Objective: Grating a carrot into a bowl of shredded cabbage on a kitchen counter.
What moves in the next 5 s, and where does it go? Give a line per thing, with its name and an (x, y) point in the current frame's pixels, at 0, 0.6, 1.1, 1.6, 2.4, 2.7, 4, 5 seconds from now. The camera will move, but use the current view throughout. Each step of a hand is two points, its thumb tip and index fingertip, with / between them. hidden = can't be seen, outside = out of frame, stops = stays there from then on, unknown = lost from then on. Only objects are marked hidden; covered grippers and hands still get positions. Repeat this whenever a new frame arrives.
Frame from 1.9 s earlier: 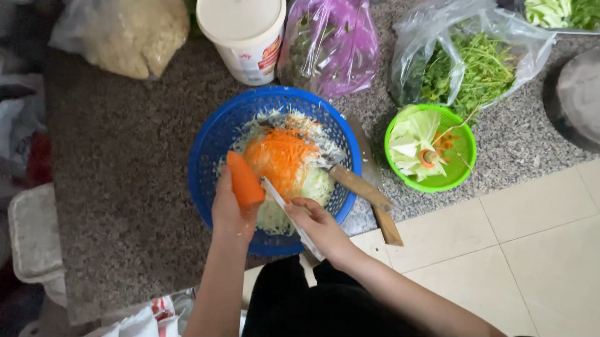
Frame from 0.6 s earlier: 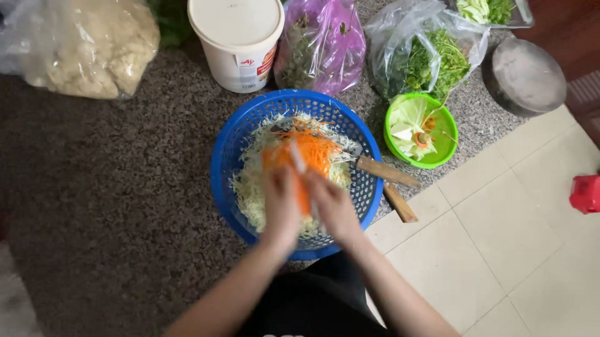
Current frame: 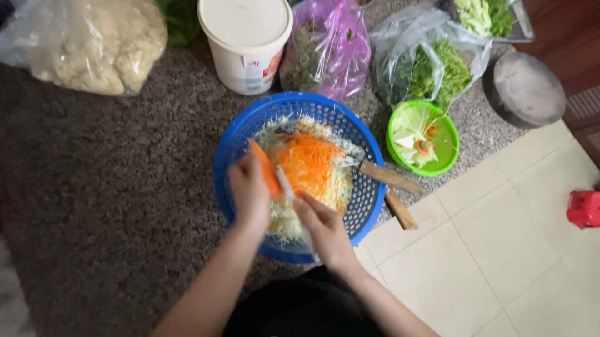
peeled carrot: (265, 168) (271, 164) (300, 193) (258, 172) (297, 197) (256, 161) (266, 159) (258, 160)
white julienne peeler: (293, 203) (298, 198) (306, 182) (312, 205) (302, 181) (291, 206) (298, 208) (296, 215)
left hand: (254, 154)/(267, 160) (264, 152)/(267, 158) (276, 162)/(284, 181) (237, 159)/(256, 153) (280, 175)/(280, 159) (246, 153)/(249, 143) (258, 151)/(262, 138) (243, 151)/(254, 148)
right hand: (303, 202)/(303, 191) (305, 201)/(298, 199) (313, 185)/(303, 178) (315, 206)/(310, 196) (303, 190)/(303, 178) (297, 205)/(299, 192) (307, 205)/(302, 197) (306, 213)/(303, 202)

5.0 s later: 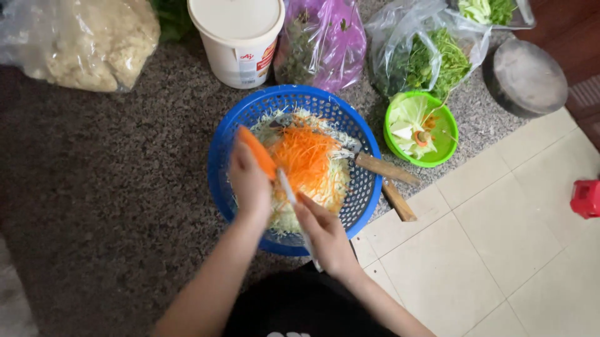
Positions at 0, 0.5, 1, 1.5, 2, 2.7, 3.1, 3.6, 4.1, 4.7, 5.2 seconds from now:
peeled carrot: (258, 154) (308, 203) (277, 171) (311, 196) (261, 152) (272, 157) (275, 164) (268, 157) (310, 200) (279, 179) (288, 175)
white julienne peeler: (296, 210) (306, 177) (297, 196) (314, 175) (296, 212) (300, 204) (296, 193) (314, 199) (306, 161) (297, 195) (306, 197)
left hand: (243, 145)/(254, 141) (296, 180)/(306, 175) (264, 163)/(276, 156) (300, 185)/(304, 186) (247, 142)/(263, 152) (261, 149)/(277, 162) (264, 157)/(277, 163) (251, 148)/(267, 147) (302, 181)/(303, 172) (270, 166)/(279, 164) (280, 163)/(280, 160)
right hand: (306, 207)/(304, 196) (312, 179)/(317, 163) (302, 199)/(301, 189) (314, 178)/(309, 175) (307, 201)/(301, 207) (308, 200)/(306, 190) (305, 196)/(303, 185) (319, 202)/(317, 188) (309, 170)/(312, 156) (304, 197)/(301, 186) (311, 196)/(307, 187)

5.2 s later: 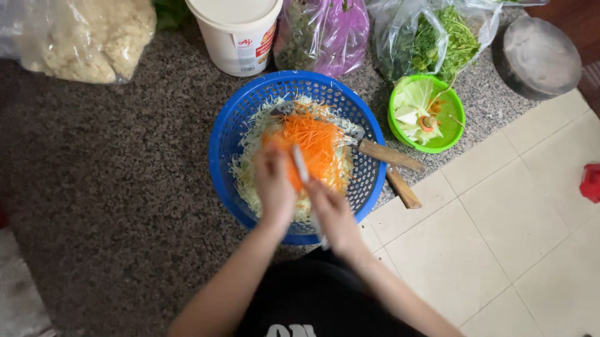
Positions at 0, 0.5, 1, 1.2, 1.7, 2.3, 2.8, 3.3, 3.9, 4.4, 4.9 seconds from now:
peeled carrot: (289, 167) (293, 169) (246, 146) (252, 163) (292, 191) (248, 154) (307, 194) (249, 155) (264, 159) (286, 179) (275, 168)
white julienne peeler: (307, 187) (308, 183) (297, 207) (316, 190) (297, 176) (283, 209) (309, 171) (297, 198) (290, 194) (300, 185) (299, 197)
left hand: (280, 154)/(280, 152) (281, 153)/(281, 156) (227, 135)/(233, 139) (238, 148)/(254, 147) (280, 172)/(290, 167) (238, 148)/(244, 145) (295, 177)/(291, 171) (239, 142)/(246, 150) (264, 148)/(268, 150) (261, 160)/(262, 160) (277, 157)/(289, 158)
right hand: (312, 187)/(308, 178) (315, 182)/(310, 173) (307, 205)/(303, 193) (321, 193)/(318, 183) (302, 174)/(304, 160) (293, 203)/(300, 187) (309, 181)/(311, 169) (300, 196)/(301, 184) (297, 196)/(296, 184) (308, 185)/(303, 177) (306, 197)/(303, 187)

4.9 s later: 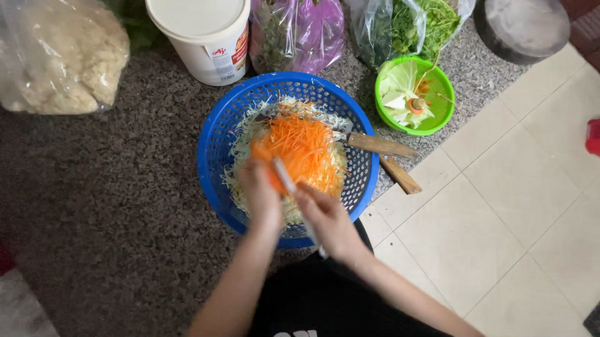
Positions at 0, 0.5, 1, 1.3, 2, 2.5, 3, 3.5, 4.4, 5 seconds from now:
peeled carrot: (269, 169) (299, 187) (241, 156) (259, 174) (247, 174) (247, 177) (305, 197) (251, 162) (277, 166) (296, 178)
white julienne peeler: (295, 197) (305, 180) (313, 192) (325, 193) (303, 170) (304, 223) (298, 159) (288, 210) (304, 193) (309, 180)
pile of shredded carrot: (299, 147) (299, 147) (299, 147) (299, 147) (278, 165) (279, 191) (291, 182) stops
left hand: (269, 158)/(283, 157) (276, 171)/(282, 163) (219, 150)/(227, 150) (241, 168)/(251, 164) (227, 166)/(242, 162) (226, 171)/(246, 167) (285, 180)/(289, 180) (236, 163)/(249, 162) (261, 163)/(271, 161) (278, 169)/(287, 170)
right hand: (302, 196)/(299, 185) (309, 177)/(307, 169) (317, 194)/(317, 177) (329, 195)/(330, 175) (303, 169)/(314, 152) (305, 222)/(309, 198) (303, 171)/(302, 155) (296, 206)/(296, 192) (310, 193)/(305, 198) (315, 183)/(303, 189)

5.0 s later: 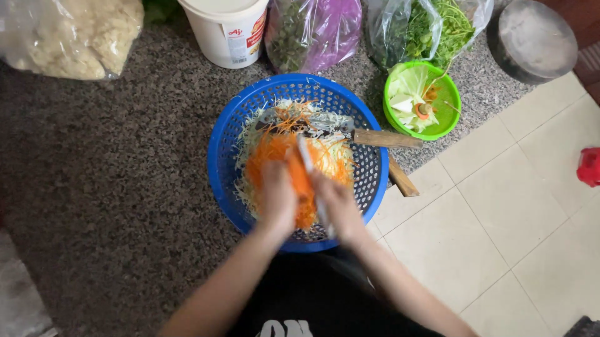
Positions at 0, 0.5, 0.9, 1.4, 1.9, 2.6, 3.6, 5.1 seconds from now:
peeled carrot: (298, 174) (258, 146) (306, 192) (285, 170) (279, 168) (273, 161) (264, 150) (265, 157)
white julienne peeler: (312, 177) (305, 198) (311, 167) (304, 185) (300, 186) (300, 183) (292, 188) (287, 193)
left hand: (280, 163)/(290, 165) (236, 140)/(251, 141) (293, 180)/(296, 179) (279, 167)/(273, 169) (267, 164)/(268, 164) (259, 158)/(260, 159) (252, 149)/(256, 152) (258, 159)/(259, 154)
right hand: (318, 180)/(304, 185) (312, 199)/(303, 190) (316, 166)/(316, 155) (309, 186)/(301, 183) (309, 186)/(302, 179) (306, 184)/(300, 176) (301, 186)/(295, 178) (295, 189)/(295, 175)

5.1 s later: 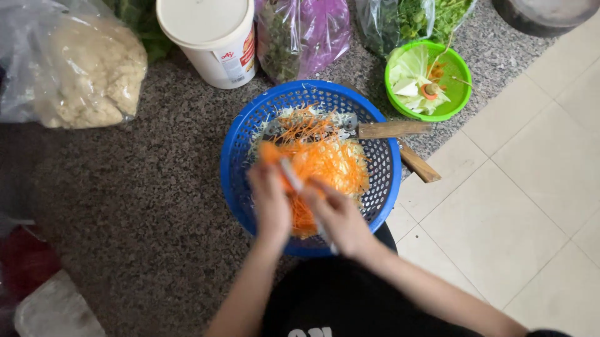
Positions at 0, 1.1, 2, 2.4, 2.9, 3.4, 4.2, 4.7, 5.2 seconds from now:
peeled carrot: (277, 164) (319, 189) (258, 153) (278, 162) (316, 173) (268, 158) (321, 182) (264, 155) (274, 174)
white julienne peeler: (303, 196) (317, 165) (304, 196) (311, 182) (319, 156) (308, 191) (321, 161) (304, 194) (305, 197)
left hand: (269, 168)/(271, 162) (311, 183)/(307, 180) (245, 150)/(248, 146) (266, 161)/(267, 157) (304, 166)/(302, 163) (253, 156)/(260, 155) (311, 178)/(305, 169) (255, 150)/(259, 150) (257, 169)/(283, 164)
right hand: (309, 192)/(308, 177) (322, 174)/(317, 167) (314, 191)/(312, 177) (317, 182)/(315, 170) (323, 167)/(318, 160) (317, 186)/(310, 177) (324, 163)/(314, 168) (315, 195)/(309, 185) (312, 197)/(309, 182)

